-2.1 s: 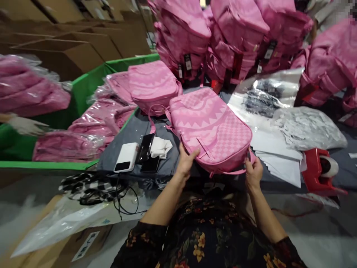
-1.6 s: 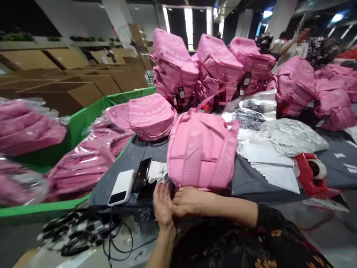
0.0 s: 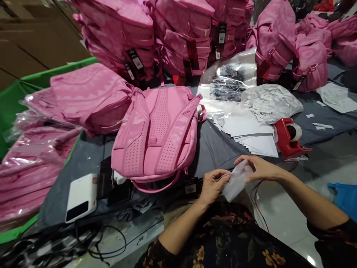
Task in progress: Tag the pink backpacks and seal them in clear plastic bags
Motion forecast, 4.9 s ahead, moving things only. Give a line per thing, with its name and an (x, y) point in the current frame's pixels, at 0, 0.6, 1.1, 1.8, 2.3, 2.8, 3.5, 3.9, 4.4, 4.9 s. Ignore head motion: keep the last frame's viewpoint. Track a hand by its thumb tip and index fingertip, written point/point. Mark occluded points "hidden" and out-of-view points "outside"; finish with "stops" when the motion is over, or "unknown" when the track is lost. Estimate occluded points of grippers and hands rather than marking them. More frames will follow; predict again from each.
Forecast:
small translucent tag sleeve: (237, 181) (214, 195) (198, 173) (191, 183) (197, 181) (190, 190) (195, 190) (193, 190) (196, 190) (199, 181)
black and red hang tags: (191, 188) (198, 188) (213, 207) (198, 185) (197, 179) hidden hidden hidden hidden (197, 183)
left hand: (232, 172)/(231, 173) (193, 174)/(191, 171) (193, 177)/(197, 183) (183, 179)/(183, 175) (185, 163)/(183, 166) (182, 171)/(183, 171) (185, 170)/(182, 169) unknown
right hand: (237, 179)/(234, 168) (210, 184)/(221, 187) (192, 165)/(204, 168) (185, 171)/(191, 167) (185, 161)/(188, 161) (184, 176)/(183, 173) (185, 163)/(186, 163) (187, 172)/(184, 169) (185, 167)/(188, 169) (193, 164)/(195, 163)

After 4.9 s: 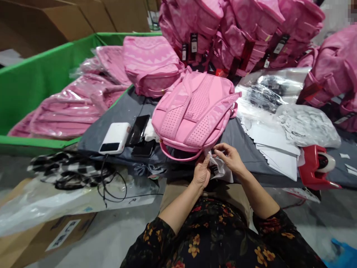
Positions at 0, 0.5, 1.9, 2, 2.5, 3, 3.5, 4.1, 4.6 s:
pink backpack: (195, 112) (195, 112) (195, 112) (195, 112) (195, 112) (195, 112) (216, 147) (211, 151) (209, 151)
small translucent tag sleeve: (220, 168) (221, 172) (220, 172) (220, 170) (217, 170) (219, 172) (255, 190) stops
left hand: (212, 154)/(213, 153) (211, 156)/(210, 161) (212, 155)/(213, 156) (210, 154)/(212, 155) (211, 153)/(210, 151) (212, 155)/(211, 151) (184, 126)/(184, 122) (173, 92)/(167, 90) (163, 93)/(165, 99)
right hand: (218, 151)/(217, 152) (337, 179)/(335, 186) (211, 151)/(213, 153) (212, 151)/(215, 153) (210, 154)/(213, 153) (211, 152)/(217, 158) unknown

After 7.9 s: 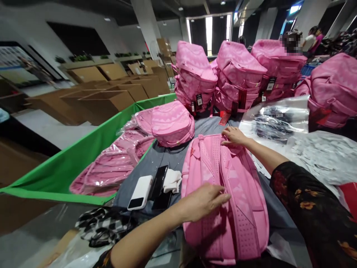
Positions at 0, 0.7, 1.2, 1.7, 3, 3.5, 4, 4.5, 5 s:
pink backpack: (224, 195) (225, 203) (225, 201) (224, 199) (228, 196) (228, 198) (225, 194) (222, 193) (220, 191)
left hand: (229, 189)/(221, 200) (208, 155)/(207, 146) (210, 162)/(210, 158) (220, 152)/(214, 141) (228, 164)/(224, 151) (230, 167)/(224, 155) (214, 156)/(215, 153) (194, 147)/(195, 145) (191, 145)/(190, 143)
right hand: (220, 144)/(222, 136) (224, 158)/(225, 151) (223, 159)/(225, 153) (220, 152)/(224, 145) unknown

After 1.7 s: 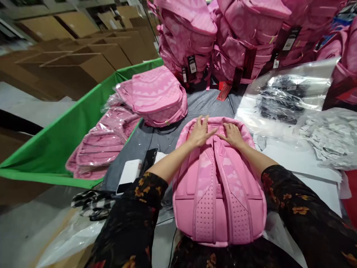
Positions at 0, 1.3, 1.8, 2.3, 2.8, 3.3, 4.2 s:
pink backpack: (219, 181) (223, 178) (223, 181) (221, 177) (217, 175) (215, 173) (212, 174)
left hand: (217, 132)/(210, 119) (226, 146)/(222, 132) (227, 149)/(222, 135) (210, 137)/(211, 134) (186, 126)/(187, 123) (184, 124)/(182, 120) (193, 121)/(193, 122)

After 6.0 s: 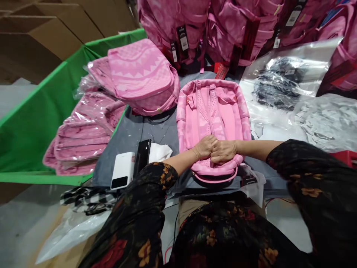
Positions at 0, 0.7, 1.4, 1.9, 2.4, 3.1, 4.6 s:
pink backpack: (213, 127) (215, 143) (218, 164) (219, 160) (227, 177) stops
large clear plastic bag: (283, 83) (283, 83) (283, 83) (280, 89) (292, 83) (235, 133) (222, 91)
left hand: (219, 147)/(218, 148) (218, 153)/(215, 138) (224, 145)/(221, 131) (221, 147)/(220, 133) (228, 138)/(221, 125) (205, 143)/(197, 153) unknown
right hand: (214, 164)/(215, 165) (214, 142)/(213, 141) (243, 118)/(239, 112) (262, 106)/(261, 108) (249, 96)/(248, 102) (205, 156)/(213, 152) (265, 97)/(267, 104)

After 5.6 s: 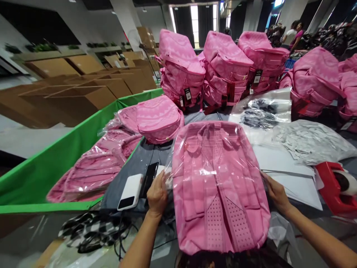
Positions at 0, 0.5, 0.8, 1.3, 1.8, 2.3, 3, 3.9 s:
small translucent tag sleeve: (281, 231) (281, 231) (281, 231) (281, 231) (258, 221) (243, 197) (241, 194) hidden
black and red hang tags: (269, 220) (269, 220) (269, 220) (269, 220) (238, 216) (245, 218) (260, 236) hidden
large clear plastic bag: (215, 160) (222, 193) (217, 180) (209, 166) (211, 165) (211, 165) (211, 165) (218, 157)
left hand: (164, 183)/(166, 174) (180, 219)/(180, 225) unknown
right hand: (263, 185)/(255, 174) (268, 217)/(265, 222) unknown

